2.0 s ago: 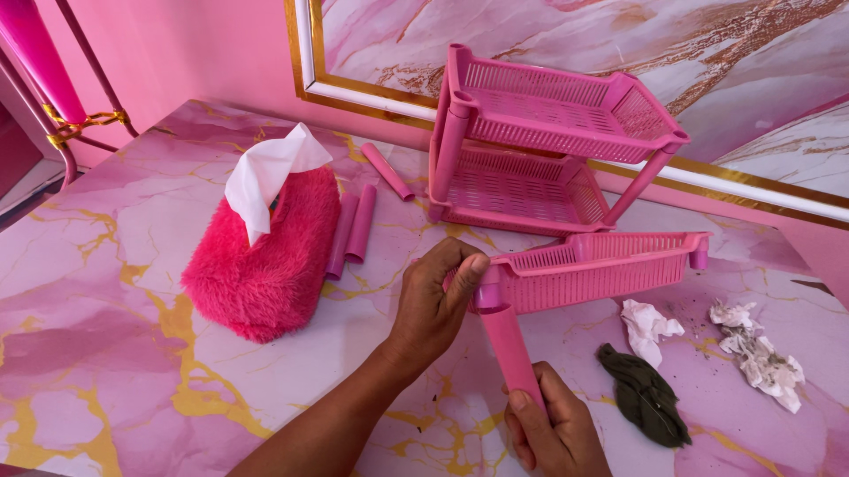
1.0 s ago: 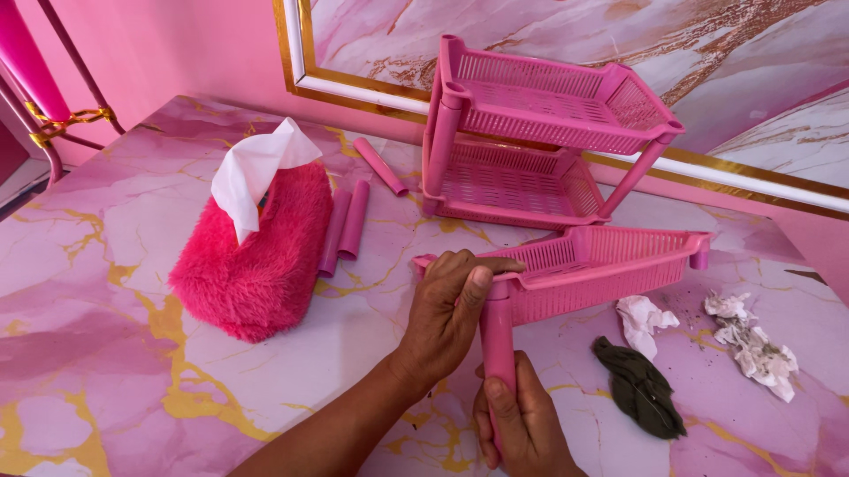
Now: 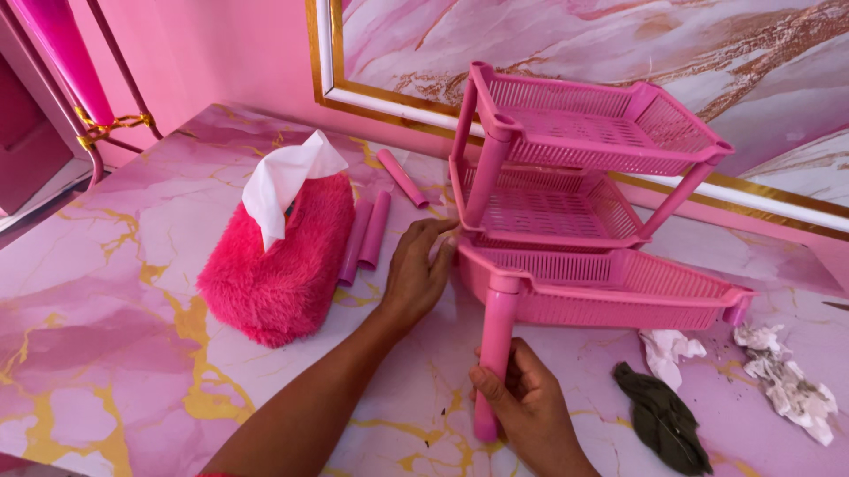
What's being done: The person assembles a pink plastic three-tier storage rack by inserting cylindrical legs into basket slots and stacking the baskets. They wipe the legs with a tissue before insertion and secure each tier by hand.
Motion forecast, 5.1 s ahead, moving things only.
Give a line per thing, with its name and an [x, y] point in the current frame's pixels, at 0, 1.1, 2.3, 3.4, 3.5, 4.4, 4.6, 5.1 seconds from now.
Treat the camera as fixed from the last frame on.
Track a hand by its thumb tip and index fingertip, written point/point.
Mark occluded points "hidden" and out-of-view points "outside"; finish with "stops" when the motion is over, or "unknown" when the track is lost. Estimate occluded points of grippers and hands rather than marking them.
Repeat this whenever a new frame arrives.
pink plastic basket tray: [594, 286] [601, 296] [657, 286] [678, 293] [667, 294] [573, 259] [582, 257] [561, 255]
pink cylindrical leg: [494, 363] [488, 357] [514, 331] [530, 340] [522, 337] [444, 280] stops
pink cylindrical leg: [402, 179] [402, 179] [433, 208] [607, 310] [602, 311] [609, 372] [639, 390] [656, 396]
pink two-tier basket rack: [577, 162] [687, 164] [714, 189] stops
left hand: [450, 241]/[452, 220] [563, 203]/[562, 192] [422, 202]/[427, 201] [547, 308]/[522, 236] [544, 304]/[520, 232] [461, 247]/[441, 181] [530, 272]/[538, 213] [662, 288]/[659, 276]
right hand: [478, 375]/[479, 360] [483, 377]/[482, 372] [495, 346]/[495, 327] [634, 316]/[604, 305] [627, 317]/[599, 307] [614, 365]/[602, 364] [651, 382]/[631, 379] [674, 380]/[647, 382]

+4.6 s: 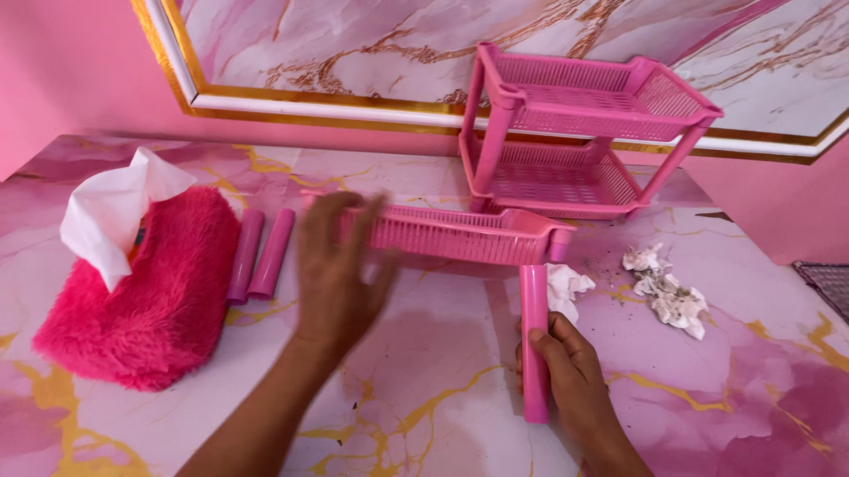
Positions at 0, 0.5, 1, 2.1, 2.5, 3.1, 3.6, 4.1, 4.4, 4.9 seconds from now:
pink plastic basket tray: [438, 232] [428, 232] [425, 247] [416, 262] [414, 261] [418, 258] [436, 267] [415, 258] [421, 256] [433, 257]
pink cylindrical leg: [314, 281] [314, 280] [304, 302] [283, 325] [291, 326] [282, 315] [298, 336] [308, 366] [307, 374] [321, 373]
pink cylindrical leg: [535, 342] [549, 344] [553, 348] [547, 351] [546, 360] [544, 343] [566, 350] [561, 321] [557, 302] [570, 305]
dark green cloth: [579, 363] [579, 363] [579, 363] [579, 363] [579, 363] [578, 362] [578, 361] [513, 269] [364, 293] [392, 290]
left hand: [395, 256]/[380, 197] [526, 245]/[522, 234] [541, 279]/[544, 245] [563, 302]/[570, 243] [578, 307]/[569, 272] [466, 289]/[462, 229] [317, 261]/[308, 222] [309, 278]/[297, 255] [313, 281]/[304, 257] [328, 280]/[317, 258]
right hand: [537, 334]/[523, 335] [557, 326]/[538, 333] [559, 327]/[538, 339] [561, 326]/[531, 344] [559, 327]/[531, 346] [553, 318]/[534, 328] [577, 374]/[575, 346] [494, 266]/[511, 256] [360, 317]/[362, 314] [389, 319]/[392, 313]

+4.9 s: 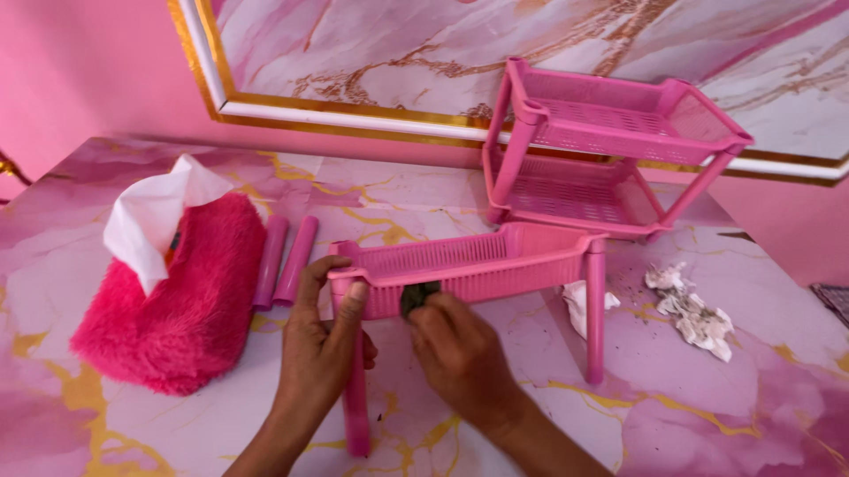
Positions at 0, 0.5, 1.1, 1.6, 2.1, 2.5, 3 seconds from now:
pink plastic basket tray: [464, 268] [458, 271] [451, 274] [444, 276] [446, 277] [453, 274] [467, 268]
pink cylindrical leg: [354, 380] [345, 366] [333, 348] [329, 355] [327, 355] [329, 350] [331, 321]
pink cylindrical leg: [596, 318] [575, 351] [590, 357] [591, 363] [590, 363] [591, 365] [603, 387]
dark green cloth: [418, 298] [640, 289] [633, 285] [635, 292] [632, 290] [613, 318] hidden
left hand: [363, 288]/[350, 266] [410, 291]/[370, 225] [594, 322]/[589, 269] [593, 318]/[588, 269] [592, 321]/[588, 271] [600, 323]/[596, 269] [638, 343]/[617, 272]
right hand: [421, 328]/[425, 322] [653, 285]/[665, 263] [614, 274]/[617, 280] [609, 280]/[617, 282] [602, 281]/[617, 287] [622, 283]/[615, 282] [619, 294]/[618, 282]

